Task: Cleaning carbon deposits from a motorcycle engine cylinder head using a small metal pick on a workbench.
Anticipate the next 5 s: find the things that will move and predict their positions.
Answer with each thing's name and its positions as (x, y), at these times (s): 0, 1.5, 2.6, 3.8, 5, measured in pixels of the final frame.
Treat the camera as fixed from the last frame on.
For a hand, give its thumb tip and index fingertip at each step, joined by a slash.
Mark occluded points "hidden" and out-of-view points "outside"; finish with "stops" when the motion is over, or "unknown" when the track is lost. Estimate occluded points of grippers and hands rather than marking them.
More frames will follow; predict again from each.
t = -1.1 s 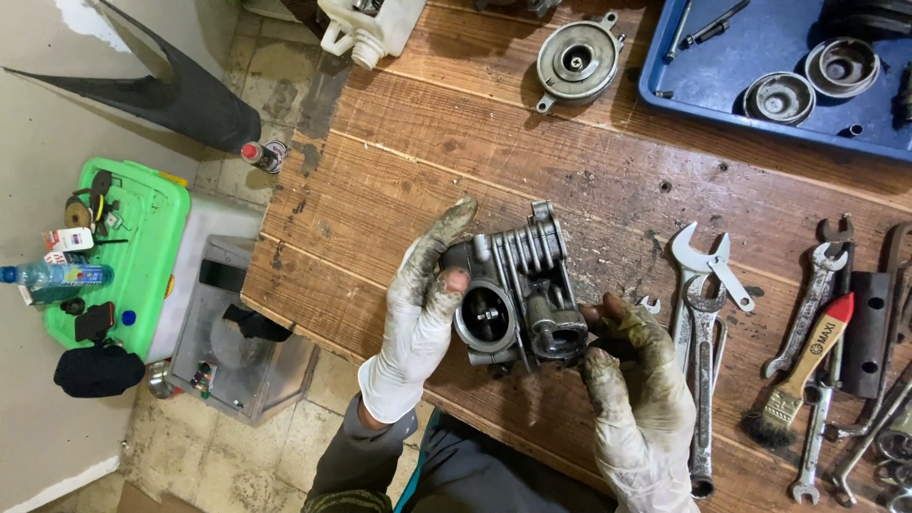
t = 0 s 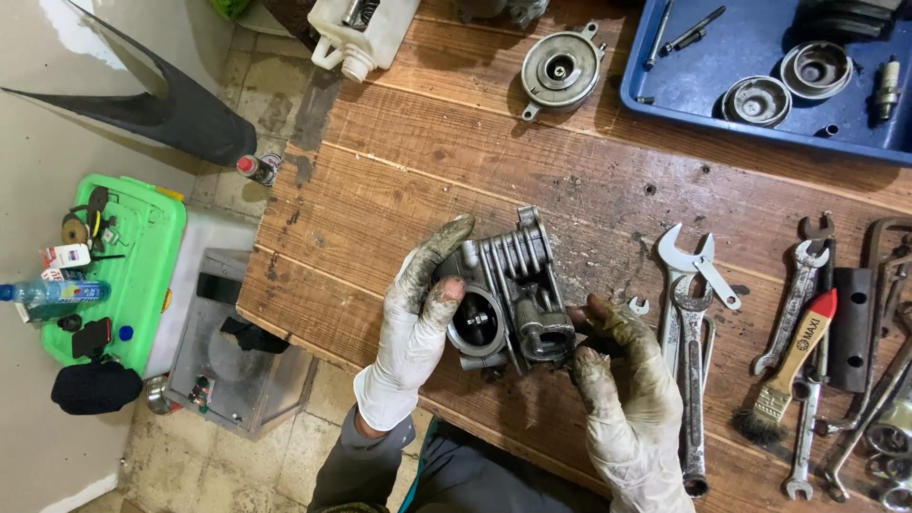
finned metal cylinder head: (509, 296) (509, 296) (512, 294) (546, 286) (542, 286)
left hand: (455, 284)/(461, 232) (457, 283)/(463, 230) (462, 282)/(463, 230) (548, 366)/(473, 228) (554, 359)/(470, 221)
right hand: (587, 357)/(597, 305) (590, 353)/(595, 303) (588, 350)/(592, 302) (610, 369)/(615, 312) (642, 374)/(635, 315)

